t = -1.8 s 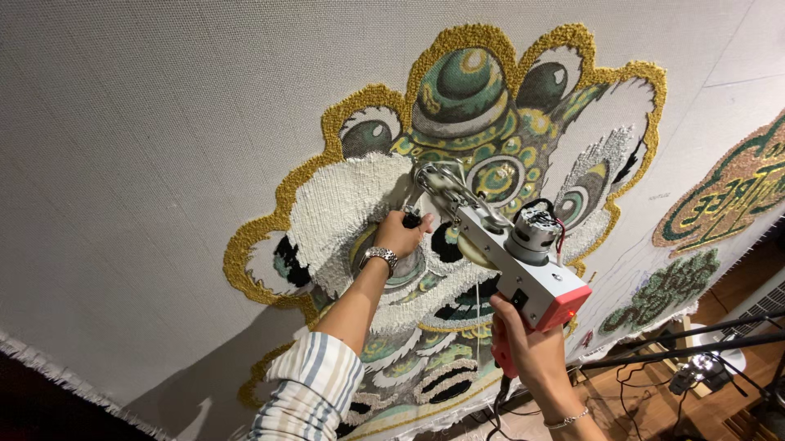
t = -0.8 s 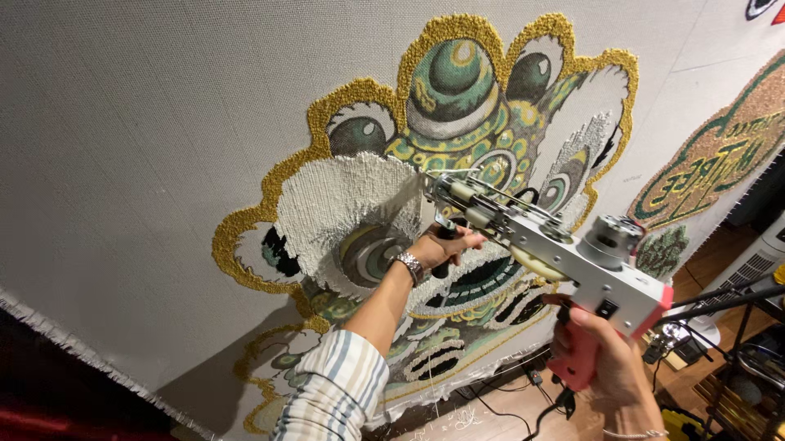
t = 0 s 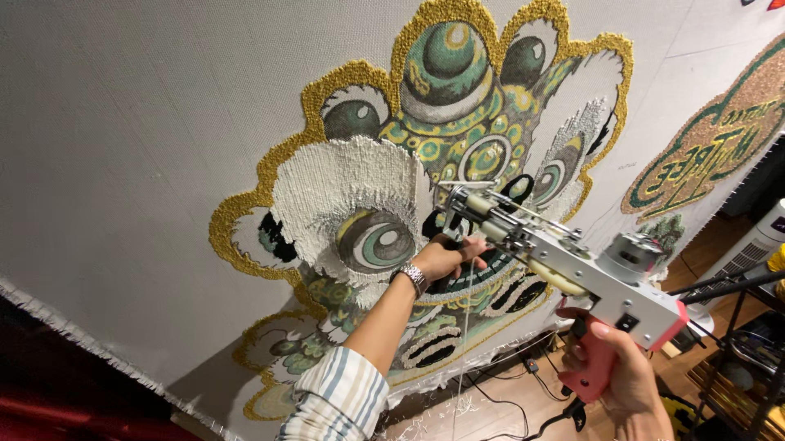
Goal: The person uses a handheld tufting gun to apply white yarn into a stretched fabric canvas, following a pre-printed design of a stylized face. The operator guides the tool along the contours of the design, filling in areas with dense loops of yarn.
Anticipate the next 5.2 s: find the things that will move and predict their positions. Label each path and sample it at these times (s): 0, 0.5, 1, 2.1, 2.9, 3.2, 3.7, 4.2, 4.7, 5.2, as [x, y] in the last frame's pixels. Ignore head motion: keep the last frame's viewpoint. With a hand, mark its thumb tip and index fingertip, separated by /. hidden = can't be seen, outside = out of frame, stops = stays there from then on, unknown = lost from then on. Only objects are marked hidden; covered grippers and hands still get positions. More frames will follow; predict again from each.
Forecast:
silver and red tufting gun: [586, 277] [557, 286] [541, 283] [539, 285] [535, 278] [519, 271] [488, 264] [485, 263] [475, 260] [482, 258]
left hand: [483, 244]/[488, 252] [462, 269]/[467, 275] [449, 280]/[454, 286] [451, 278]/[446, 286] [446, 276]/[440, 283] [441, 263]/[432, 274] [419, 254]/[416, 261] [419, 258]/[408, 266] [410, 241]/[393, 249] [414, 236]/[391, 241]
right hand: [601, 328]/[575, 314] [571, 329]/[548, 324] [556, 328]/[527, 326] [554, 326]/[526, 329] [549, 318]/[518, 323] [527, 308]/[505, 314] [484, 297]/[474, 301] [483, 295]/[476, 299] [473, 292]/[466, 301] [478, 289]/[472, 295]

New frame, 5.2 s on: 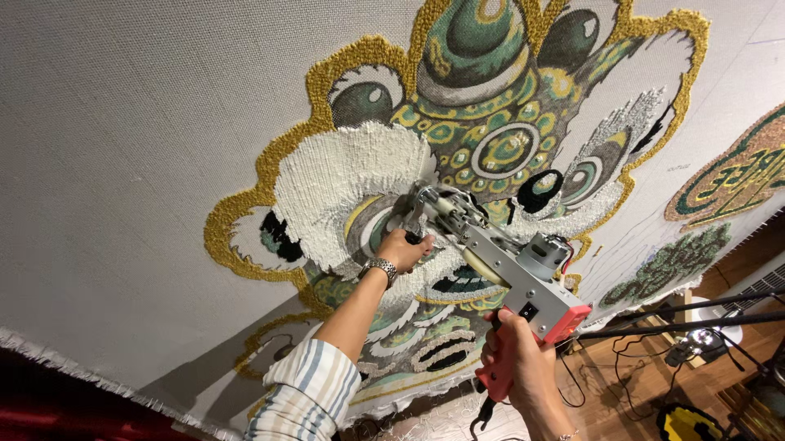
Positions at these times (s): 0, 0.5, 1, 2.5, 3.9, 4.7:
silver and red tufting gun: [510, 272] [507, 270] [497, 270] [511, 255] [516, 240] [523, 233]
left hand: [434, 239]/[409, 242] [435, 234]/[417, 244] [433, 231]/[417, 251] [436, 219]/[418, 236] [442, 194]/[426, 215] [445, 187]/[430, 211]
right hand: [507, 313]/[498, 317] [500, 313]/[497, 321] [489, 318]/[492, 329] [505, 302]/[508, 313] [510, 289]/[511, 306] [514, 281]/[518, 304]

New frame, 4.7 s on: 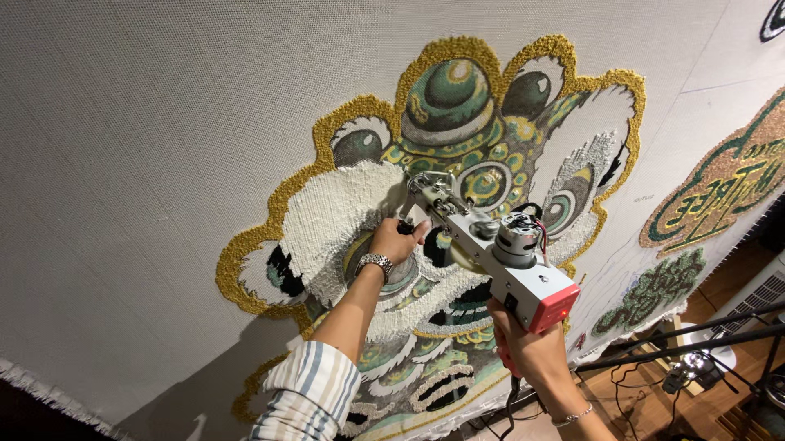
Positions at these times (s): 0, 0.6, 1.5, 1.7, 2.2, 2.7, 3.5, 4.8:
silver and red tufting gun: [499, 260] [504, 259] [594, 300] [602, 314] [571, 331] [559, 323] [540, 310] [485, 300]
left hand: [429, 223]/[417, 246] [432, 222]/[418, 242] [494, 270]/[496, 275] [498, 280]/[499, 281] [482, 311]/[479, 319] [471, 310]/[466, 318] [457, 305]/[448, 308] [403, 262]/[394, 271]
right hand: [491, 302]/[497, 324] [497, 304]/[495, 313] [607, 358]/[597, 344] [616, 374]/[606, 357] [586, 385]/[564, 372] [576, 373]/[558, 366] [550, 354]/[529, 350] [474, 342]/[479, 358]

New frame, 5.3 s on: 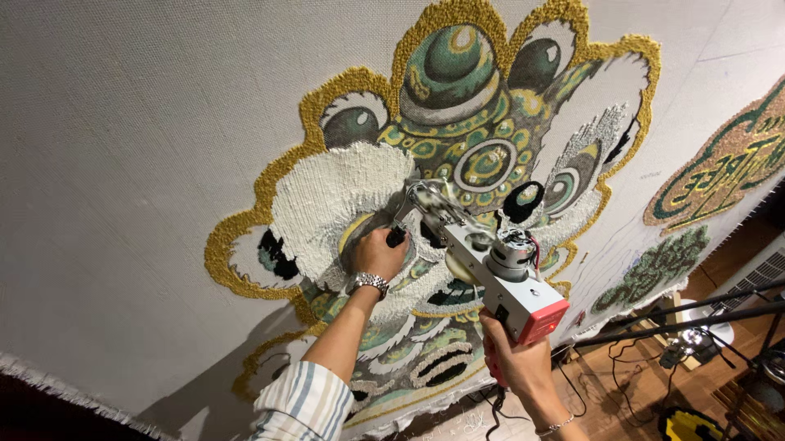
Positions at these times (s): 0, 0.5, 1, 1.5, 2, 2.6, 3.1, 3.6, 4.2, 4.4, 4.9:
silver and red tufting gun: [494, 272] [499, 263] [497, 257] [503, 252] [506, 249] [557, 260] [624, 295] [575, 316] [560, 313] [557, 312] [553, 308]
left hand: [408, 236]/[399, 244] [409, 229]/[400, 234] [404, 225]/[395, 228] [405, 216]/[396, 220] [407, 212]/[401, 223] [471, 232]/[471, 231] [510, 257]/[509, 263] [473, 290]/[477, 293] [459, 306]/[463, 312] [456, 309]/[460, 314] [451, 310]/[452, 316]
right hand: [485, 317]/[488, 330] [488, 308]/[493, 323] [486, 301]/[488, 308] [489, 296]/[488, 299] [491, 294]/[490, 298] [551, 314]/[549, 304] [642, 358]/[597, 330] [596, 371]/[564, 359] [579, 361]/[554, 352] [574, 358]/[547, 352] [570, 353]/[543, 352]

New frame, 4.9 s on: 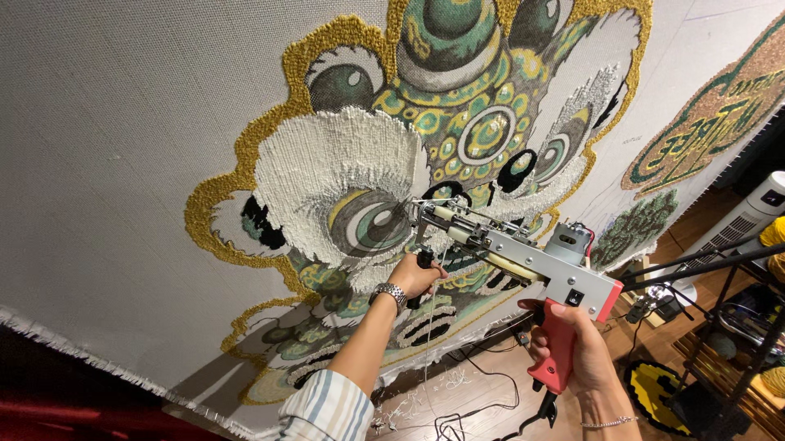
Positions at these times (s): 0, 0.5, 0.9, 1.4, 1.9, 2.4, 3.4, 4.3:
silver and red tufting gun: [541, 266] [508, 251] [484, 251] [483, 246] [486, 241] [484, 243] [467, 248] [469, 240]
left hand: [441, 273]/[441, 278] [431, 248]/[421, 257] [405, 237]/[388, 244] [399, 228]/[387, 238] [401, 221]/[390, 230] [401, 217]/[391, 231] [397, 211]/[384, 224] [392, 203]/[382, 218]
right hand: [558, 307]/[531, 308] [516, 292]/[493, 295] [483, 290]/[472, 293] [482, 285]/[474, 290] [484, 280]/[468, 289] [476, 282]/[471, 290] [464, 298]/[473, 282] [467, 287]/[470, 284]

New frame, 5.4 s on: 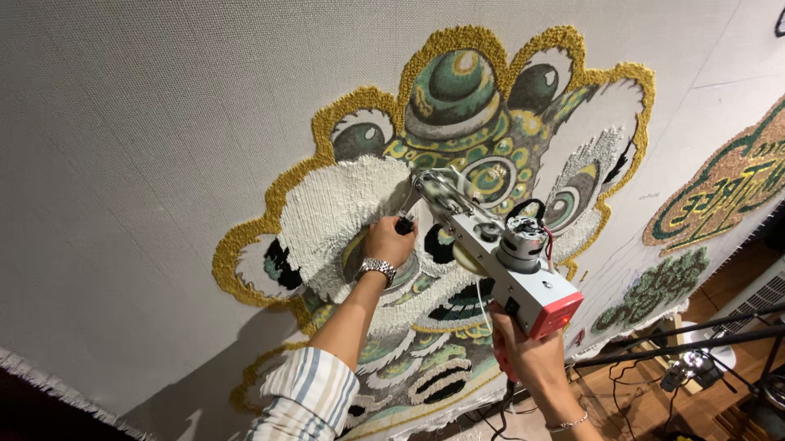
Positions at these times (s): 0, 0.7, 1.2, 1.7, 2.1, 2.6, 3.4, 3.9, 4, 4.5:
silver and red tufting gun: [503, 263] [586, 280] [606, 318] [572, 328] [565, 324] [559, 320] [566, 324] [559, 319] [557, 318] [550, 311]
left hand: [418, 224]/[409, 234] [490, 249]/[489, 260] [503, 277]/[501, 280] [471, 308]/[477, 316] [465, 311]/[469, 319] [462, 314]/[466, 318] [464, 318]/[471, 321] [455, 314]/[463, 318] [455, 313]/[462, 317] [451, 310]/[455, 316]
right hand: [496, 309]/[498, 322] [592, 336]/[586, 316] [623, 372]/[598, 350] [590, 378]/[556, 365] [583, 373]/[549, 365] [576, 366]/[544, 362] [588, 372]/[558, 374] [577, 364]/[548, 366] [575, 361]/[537, 362] [567, 353]/[529, 353]

